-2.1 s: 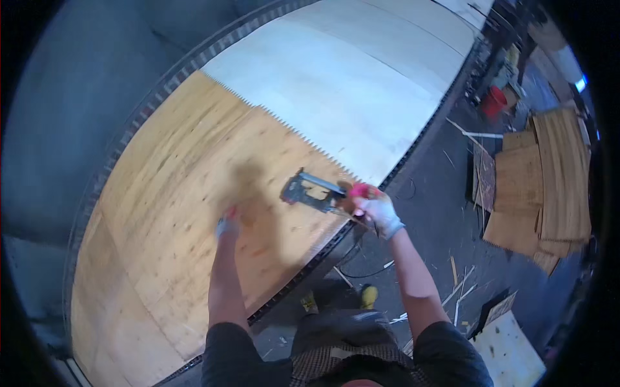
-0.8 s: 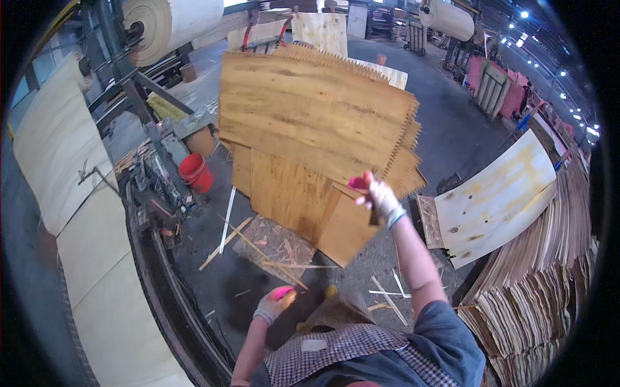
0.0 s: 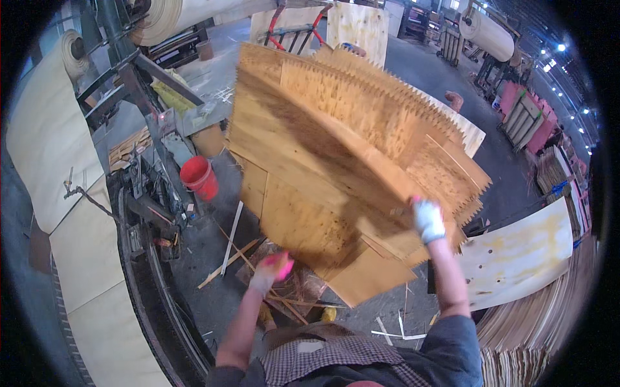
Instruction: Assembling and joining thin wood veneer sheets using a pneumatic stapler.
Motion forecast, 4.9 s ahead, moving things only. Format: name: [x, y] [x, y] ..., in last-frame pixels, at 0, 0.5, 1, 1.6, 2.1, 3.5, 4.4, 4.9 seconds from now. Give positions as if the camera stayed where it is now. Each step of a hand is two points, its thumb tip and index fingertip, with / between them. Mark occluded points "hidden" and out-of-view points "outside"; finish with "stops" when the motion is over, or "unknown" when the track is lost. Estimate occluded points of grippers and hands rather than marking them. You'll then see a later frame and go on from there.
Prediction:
serrated wood veneer sheet: [325, 145] [265, 221] [128, 316] outside outside outside outside outside
small metal scraper knife: hidden hidden hidden [212, 379] [189, 375] [140, 377] stops
left hand: [281, 259]/[281, 255] [233, 228]/[241, 222] [146, 385]/[127, 377] outside outside outside outside outside
right hand: [412, 209]/[414, 205] [365, 330]/[368, 326] [309, 318]/[308, 306] [177, 380]/[186, 377] [160, 366]/[162, 367] [122, 369]/[124, 370] stops

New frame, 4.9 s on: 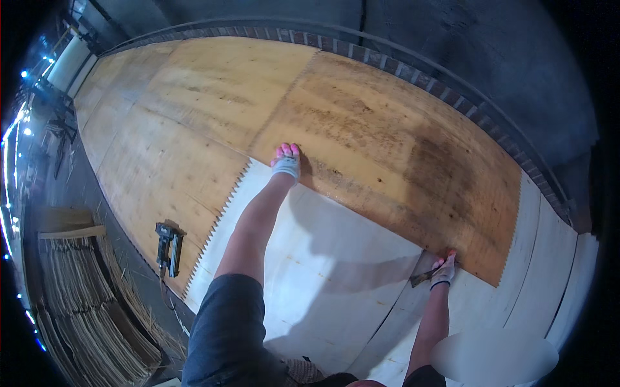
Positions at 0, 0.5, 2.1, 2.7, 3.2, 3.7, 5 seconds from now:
serrated wood veneer sheet: [392, 155] [412, 161] [360, 121] stops
small metal scraper knife: [423, 277] [425, 283] outside outside outside hidden outside
left hand: [295, 165]/[292, 145] [293, 161]/[296, 142] [261, 289]/[259, 282] [296, 378]/[299, 371] outside outside unknown
right hand: [453, 253]/[450, 250] [455, 252]/[449, 253] outside unknown

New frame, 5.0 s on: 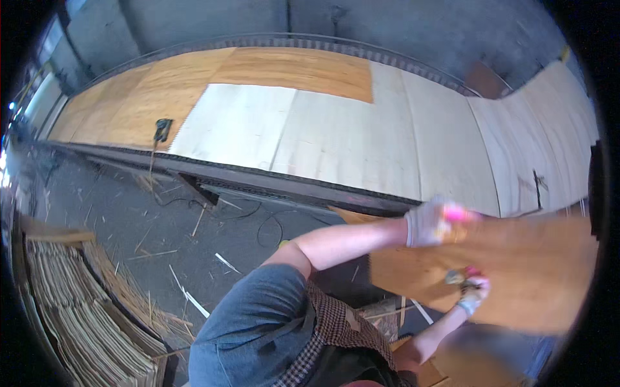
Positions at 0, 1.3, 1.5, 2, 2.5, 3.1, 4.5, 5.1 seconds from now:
knotty serrated wood veneer sheet: [484, 271] [313, 186] [318, 187] [321, 179] [357, 80] [272, 10] [257, 159] [275, 155]
small metal scraper knife: [459, 279] [370, 242] [362, 244] [375, 222] [388, 94] [373, 24] [330, 162] [313, 211]
left hand: [463, 241]/[472, 218] [265, 198]/[267, 200] [255, 193]/[257, 193] [275, 174]/[267, 184] [323, 42]/[331, 36] outside [169, 132]/[169, 125] [187, 156]/[190, 156]
right hand: [479, 280]/[480, 282] [387, 223]/[382, 228] [384, 224]/[379, 228] [392, 198]/[391, 201] [406, 74]/[402, 70] outside [350, 131]/[346, 132] [336, 187]/[332, 187]

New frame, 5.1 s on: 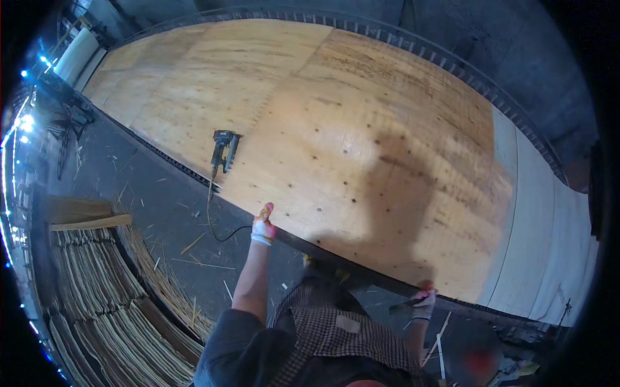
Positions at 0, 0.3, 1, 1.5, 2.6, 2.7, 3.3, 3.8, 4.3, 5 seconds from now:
knotty serrated wood veneer sheet: [363, 184] [362, 168] [360, 167] [363, 163] [529, 359] [528, 355] [546, 252] [572, 190] [554, 194] [549, 192]
small metal scraper knife: [404, 306] [395, 304] [398, 299] [397, 300] hidden hidden [559, 283] [562, 262] [528, 254] [528, 254]
left hand: [264, 208]/[268, 205] [282, 201]/[282, 199] [287, 199]/[286, 207] [285, 198]/[283, 207] [260, 243]/[278, 222] [309, 244]/[300, 211] [531, 176]/[526, 165] [529, 155]/[524, 144] [481, 185]/[480, 183] [483, 187]/[483, 185]
right hand: [434, 287]/[431, 286] [422, 288]/[420, 287] [427, 281]/[423, 282] [427, 287]/[426, 284] [513, 334]/[513, 322] [522, 365]/[526, 356] [579, 276]/[577, 274] [578, 255]/[577, 253] [540, 246]/[539, 244] [542, 245]/[541, 242]

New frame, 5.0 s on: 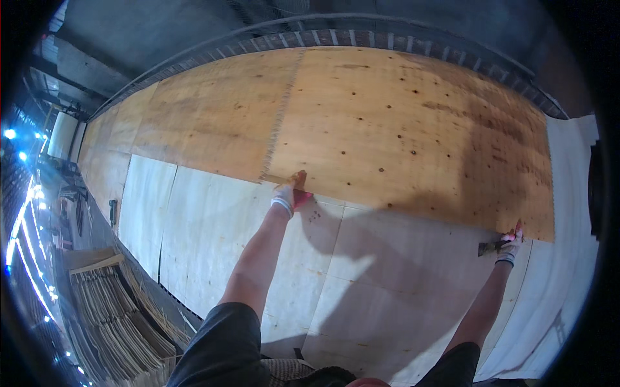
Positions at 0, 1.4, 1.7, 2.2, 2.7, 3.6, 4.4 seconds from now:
knotty serrated wood veneer sheet: [412, 135] [445, 108] stops
dark mottled serrated veneer sheet: outside outside outside outside outside outside [171, 245]
small metal scraper knife: [491, 248] outside outside hidden hidden hidden [235, 357]
left hand: [295, 176]/[299, 171] [294, 269]/[297, 273] [296, 304]/[298, 309] [291, 372]/[288, 371] outside unknown
right hand: [520, 228]/[520, 221] outside outside outside outside outside [238, 341]/[249, 340]

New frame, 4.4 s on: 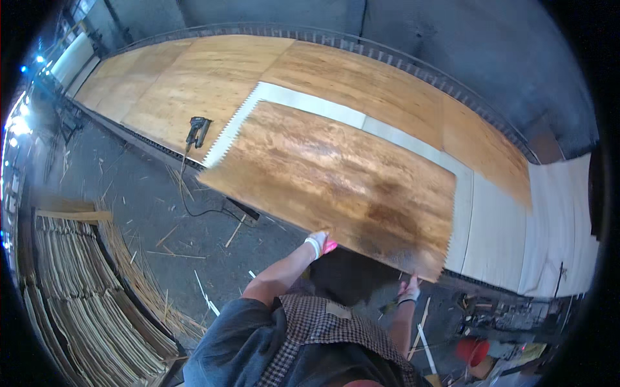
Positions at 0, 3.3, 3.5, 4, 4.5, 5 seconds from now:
dark mottled serrated veneer sheet: [334, 184] [393, 174] [386, 204] [383, 206] [384, 214] [342, 167]
small metal scraper knife: [390, 306] hidden hidden [361, 280] [350, 305] [342, 260]
left hand: [334, 232]/[337, 233] [247, 192]/[235, 188] [225, 237]/[215, 236] [268, 170]/[261, 159] [294, 168]/[292, 170] [249, 97]/[255, 93]
right hand: [418, 272]/[416, 274] [361, 228]/[368, 209] [381, 267]/[382, 266] [388, 254]/[381, 256] [389, 276]/[379, 285] [385, 254]/[377, 247]

